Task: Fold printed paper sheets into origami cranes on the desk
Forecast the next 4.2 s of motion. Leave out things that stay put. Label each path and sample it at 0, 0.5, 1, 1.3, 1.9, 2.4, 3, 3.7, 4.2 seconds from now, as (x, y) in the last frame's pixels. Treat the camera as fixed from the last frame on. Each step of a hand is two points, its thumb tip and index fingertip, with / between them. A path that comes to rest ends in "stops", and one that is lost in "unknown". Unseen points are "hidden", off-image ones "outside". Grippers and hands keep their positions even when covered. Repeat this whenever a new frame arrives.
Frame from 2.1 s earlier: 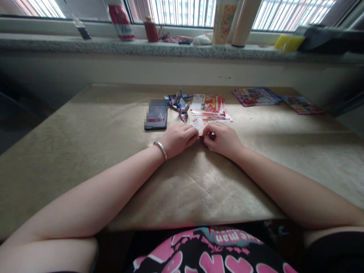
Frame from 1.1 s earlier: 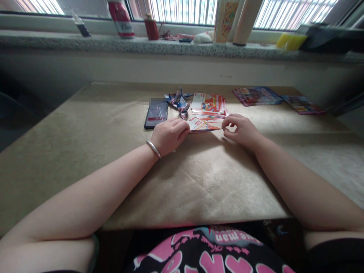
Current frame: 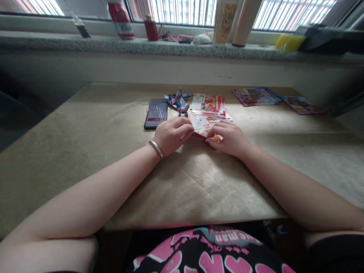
left hand: (193, 131)/(192, 131) (196, 138)/(195, 139) (193, 137)/(191, 138) (190, 135)/(188, 137) (185, 133)/(190, 133) (193, 143)/(198, 142) (191, 137)/(191, 128) (192, 149)/(193, 127) (190, 154)/(192, 128)
right hand: (207, 140)/(210, 140) (202, 140)/(203, 142) (205, 142)/(206, 143) (208, 142)/(209, 144) (208, 144)/(207, 144) (214, 133)/(212, 125) (217, 131)/(215, 128) (216, 143)/(211, 135) (219, 141)/(211, 138)

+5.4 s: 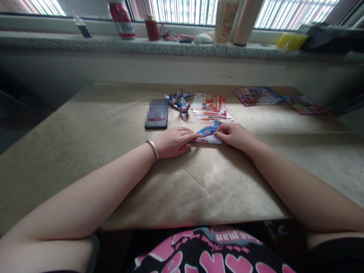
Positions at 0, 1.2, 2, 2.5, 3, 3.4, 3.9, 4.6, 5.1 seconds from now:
left hand: (190, 146)/(199, 136) (191, 146)/(204, 139) (195, 146)/(200, 140) (194, 144)/(200, 138) (195, 145)/(203, 139) (195, 144)/(201, 139) (196, 143)/(201, 139) (196, 143)/(200, 139) (192, 140)/(188, 143)
right hand: (214, 134)/(218, 138) (209, 133)/(211, 134) (209, 133)/(212, 135) (210, 133)/(213, 135) (204, 135)/(209, 135) (208, 133)/(211, 135) stops

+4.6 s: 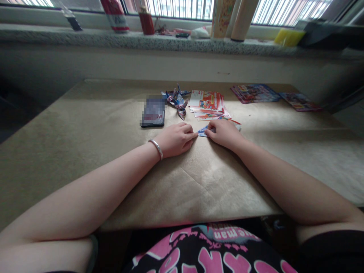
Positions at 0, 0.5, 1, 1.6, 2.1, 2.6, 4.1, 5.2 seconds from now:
left hand: (193, 141)/(197, 137) (189, 138)/(185, 141) (192, 142)/(196, 138) (193, 145)/(200, 140) (194, 146)/(201, 139) (193, 145)/(202, 139) (197, 147)/(200, 141) (185, 143)/(190, 145)
right hand: (206, 130)/(209, 132) (205, 131)/(209, 132) (205, 131)/(209, 132) (205, 130)/(207, 129) (215, 126)/(214, 119) (216, 124)/(215, 121) (216, 134)/(211, 137) (233, 131)/(227, 133)

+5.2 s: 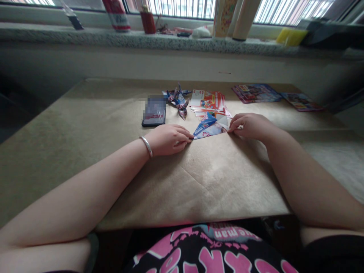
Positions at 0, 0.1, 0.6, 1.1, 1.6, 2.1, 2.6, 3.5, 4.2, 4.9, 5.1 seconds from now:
left hand: (187, 142)/(192, 145) (187, 143)/(192, 145) (189, 143)/(191, 144) (194, 145)/(200, 140) (194, 144)/(198, 140) (190, 145)/(190, 145) (193, 144)/(195, 141) (190, 144)/(188, 144) (189, 145)/(187, 145) (188, 141)/(189, 143) (186, 137)/(194, 134)
right hand: (234, 131)/(229, 133) (235, 131)/(229, 133) (221, 133)/(215, 137) (213, 137)/(203, 139) (211, 137)/(204, 140) (212, 138)/(205, 140) (205, 140)/(196, 140) (224, 133)/(216, 138) (233, 129)/(225, 135) (229, 122)/(226, 119) (219, 125)/(216, 124)

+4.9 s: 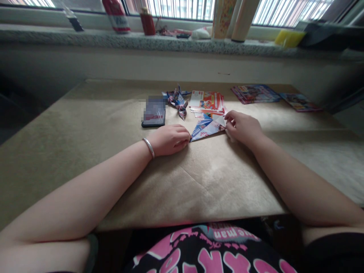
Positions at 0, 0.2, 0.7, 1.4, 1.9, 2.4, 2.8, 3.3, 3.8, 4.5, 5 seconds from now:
printed paper square with blue and red sides: (209, 127) (206, 127) (201, 132) (202, 129) (201, 131) (199, 132) stops
left hand: (187, 142)/(188, 144) (185, 137)/(193, 135) (189, 137)/(196, 133) (192, 141)/(196, 134) (194, 147)/(193, 133) (195, 142)/(195, 121) (194, 141)/(192, 117) (191, 137)/(189, 111) (187, 135)/(194, 132) (181, 142)/(184, 138) (178, 137)/(174, 139)
right hand: (228, 122)/(225, 120) (218, 126)/(216, 125) (213, 129)/(209, 127) (223, 113)/(221, 132) (209, 137)/(209, 133) (207, 138)/(200, 134) (208, 140)/(203, 143) (207, 139)/(205, 140) (208, 138)/(202, 136) (213, 139)/(208, 138) (221, 138)/(214, 138)

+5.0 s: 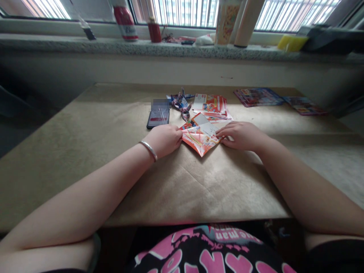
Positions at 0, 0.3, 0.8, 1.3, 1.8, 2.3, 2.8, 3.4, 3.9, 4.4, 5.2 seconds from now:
printed paper square with blue and red sides: (201, 135) (201, 133) (201, 128) (203, 127) (204, 128) (203, 128) (201, 127) (202, 132) (201, 128) stops
left hand: (182, 139)/(178, 140) (179, 137)/(178, 138) (184, 133)/(181, 131) (187, 132)/(197, 123) (196, 153)/(202, 136) (194, 153)/(196, 130) (183, 133)/(190, 109) (190, 146)/(200, 138) (195, 144)/(201, 146) (190, 135)/(190, 137) (192, 138)/(197, 136)
right hand: (223, 140)/(217, 140) (222, 138)/(219, 139) (220, 134)/(222, 135) (211, 132)/(216, 126) (215, 134)/(214, 127) (218, 134)/(218, 130) (218, 133)/(221, 134) (214, 143)/(214, 140) (213, 142)/(213, 142) (213, 138)/(211, 138) (210, 135)/(202, 135)

